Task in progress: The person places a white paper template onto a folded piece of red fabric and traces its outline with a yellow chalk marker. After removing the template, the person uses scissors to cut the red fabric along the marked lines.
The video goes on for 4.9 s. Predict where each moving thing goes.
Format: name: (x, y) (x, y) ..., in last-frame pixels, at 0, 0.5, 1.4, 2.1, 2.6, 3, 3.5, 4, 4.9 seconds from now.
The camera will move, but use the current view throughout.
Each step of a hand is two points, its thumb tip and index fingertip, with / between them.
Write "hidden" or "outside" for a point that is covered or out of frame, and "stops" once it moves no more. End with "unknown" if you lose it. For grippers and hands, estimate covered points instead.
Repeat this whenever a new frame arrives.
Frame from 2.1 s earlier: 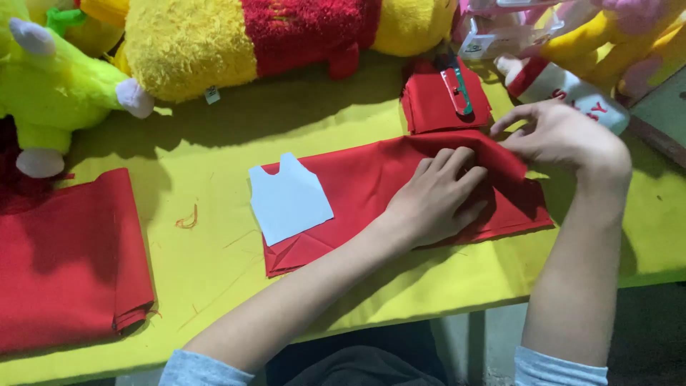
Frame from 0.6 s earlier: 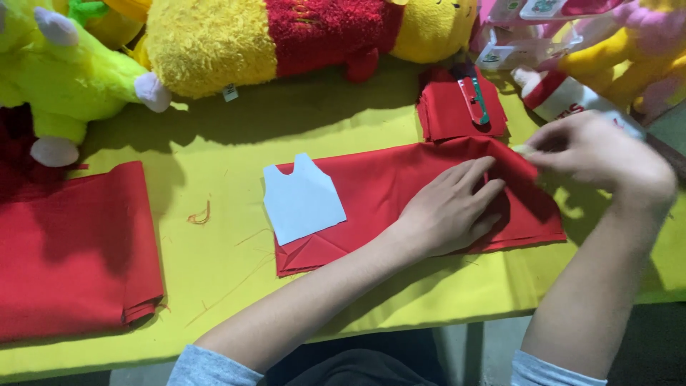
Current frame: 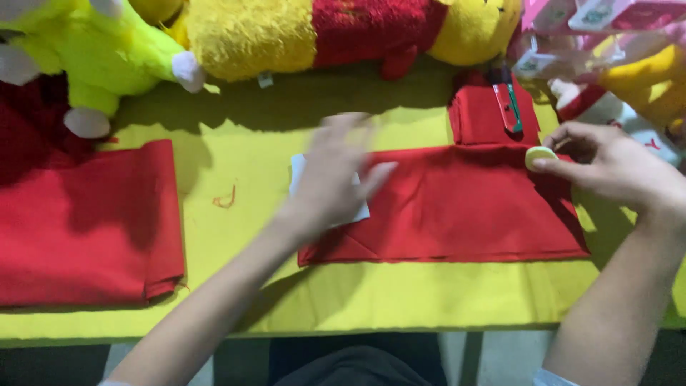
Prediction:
white paper vest template: (328, 194) (332, 189) (318, 233) (310, 232) stops
round yellow chalk: (540, 159) (546, 153) (362, 172) (334, 237) stops
left hand: (392, 166)/(376, 132) (330, 168)/(310, 149) (326, 231)/(330, 182) (305, 223)/(326, 175) (305, 223)/(322, 176) (302, 226)/(323, 181) (302, 228)/(321, 184) stops
right hand: (531, 162)/(543, 166) (537, 155)/(539, 153) (374, 192)/(340, 190) (325, 271)/(308, 247) (323, 269)/(307, 250) stops

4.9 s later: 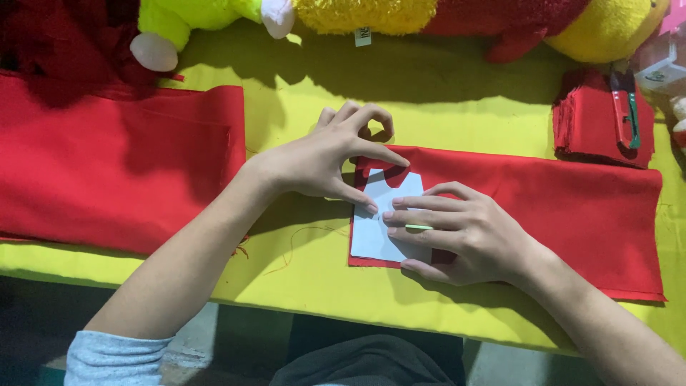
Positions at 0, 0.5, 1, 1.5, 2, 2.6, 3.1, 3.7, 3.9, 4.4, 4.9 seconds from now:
round yellow chalk: (419, 227) (421, 226) (419, 223) (419, 225) (423, 218) (457, 188) (454, 165) (427, 158) (439, 165) (438, 170) (438, 174)
left hand: (377, 212)/(405, 170) (378, 214)/(404, 170) (383, 227)/(408, 167) (383, 270)/(390, 208) (388, 245)/(393, 204) (388, 243)/(417, 221) stops
right hand: (397, 259)/(391, 238) (401, 265)/(390, 236) (400, 264)/(388, 235) (400, 264)/(389, 237) (420, 244)/(392, 230) (450, 210)/(425, 194) (446, 176)/(462, 154) (426, 163)/(422, 160) (435, 166)/(435, 166) (431, 170)/(433, 151) (433, 174)/(432, 158)

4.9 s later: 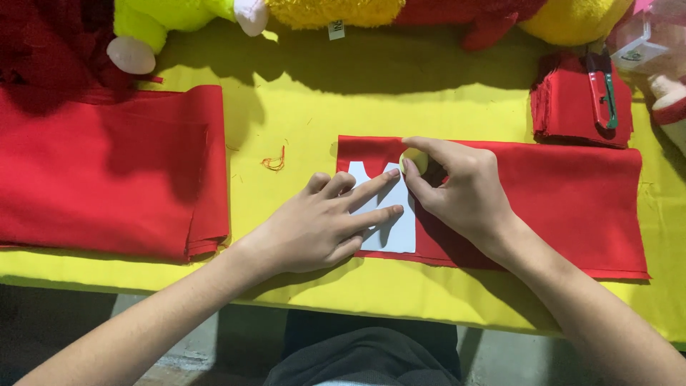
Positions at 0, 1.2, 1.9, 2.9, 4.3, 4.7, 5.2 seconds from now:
round yellow chalk: (414, 162) (440, 187) (425, 191) (424, 201) (408, 150) (406, 154) (402, 154)
right hand: (408, 162)/(407, 146) (434, 190)/(440, 161) (419, 186)/(429, 180) (419, 194)/(429, 195) (406, 155)/(406, 149) (403, 156)/(404, 152) (400, 159)/(399, 156)

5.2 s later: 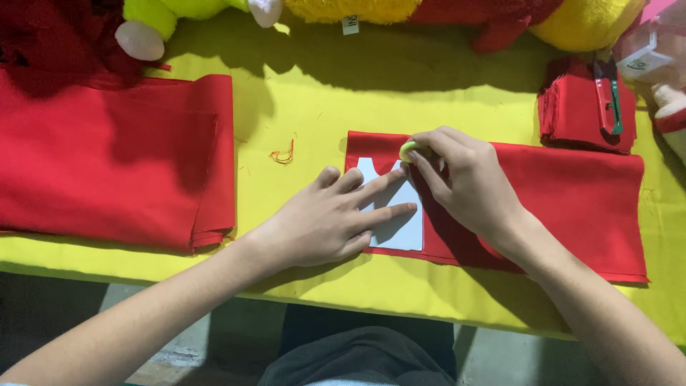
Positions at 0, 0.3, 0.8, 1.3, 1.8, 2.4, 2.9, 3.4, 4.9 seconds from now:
round yellow chalk: (413, 151) (398, 149) (411, 145) (399, 157) (391, 170) (380, 173) (376, 165) (384, 158) (374, 135)
left hand: (373, 231)/(412, 204) (375, 233)/(411, 204) (368, 236)/(414, 207) (367, 233)/(411, 207) (374, 242)/(411, 205) (365, 229)/(404, 209) (369, 230)/(398, 212) (366, 228)/(410, 209) (373, 235)/(403, 214)
right hand: (411, 156)/(410, 153) (398, 155)/(396, 152) (415, 149)/(410, 143) (406, 162)/(401, 162) (415, 174)/(393, 171) (394, 188)/(390, 178) (376, 174)/(378, 172) (380, 161)/(379, 166) (371, 139)/(365, 135)

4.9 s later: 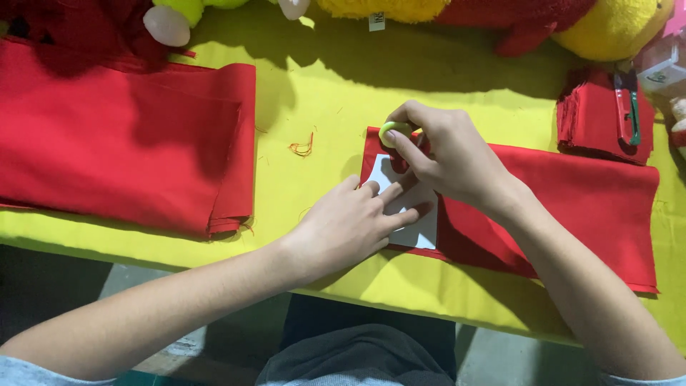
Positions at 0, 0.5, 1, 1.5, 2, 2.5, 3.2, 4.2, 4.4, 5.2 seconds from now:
round yellow chalk: (394, 133) (386, 145) (373, 147) (404, 141) (406, 168) (408, 175) (408, 177) (427, 174) (426, 177) (374, 163)
left hand: (386, 232)/(417, 213) (386, 235)/(420, 213) (392, 236)/(419, 212) (387, 238)/(416, 214) (394, 226)/(390, 219) (372, 211)/(403, 149) (370, 210)/(398, 146) (374, 208)/(395, 146) stops
right hand: (391, 136)/(385, 133) (391, 148)/(389, 146) (383, 150)/(381, 150) (408, 151)/(403, 138) (401, 169)/(401, 161) (401, 181)/(399, 172) (404, 180)/(397, 174) (423, 178)/(416, 170) (421, 178)/(411, 170) (395, 155)/(374, 148)

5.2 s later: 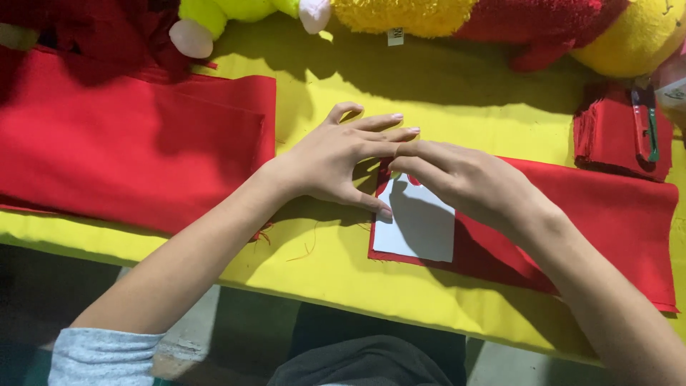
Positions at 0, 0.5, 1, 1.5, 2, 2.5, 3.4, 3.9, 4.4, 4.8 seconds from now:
round yellow chalk: (394, 175) hidden hidden hidden hidden (387, 183) (385, 187) (383, 189) stops
left hand: (390, 218)/(412, 154) (388, 220)/(415, 144) (387, 222)/(412, 134) (381, 214)/(410, 135) (385, 218)/(411, 136) (388, 220)/(413, 135) (384, 218)/(413, 134) (389, 214)/(419, 132) stops
right hand: (416, 167)/(396, 160) (411, 164)/(393, 169) (406, 166)/(399, 170) (405, 178)/(394, 182) (407, 191)/(388, 191) (403, 179)/(389, 176) (398, 185)/(379, 180) (396, 190)/(383, 184) (396, 186)/(386, 184) (392, 185)/(381, 184)

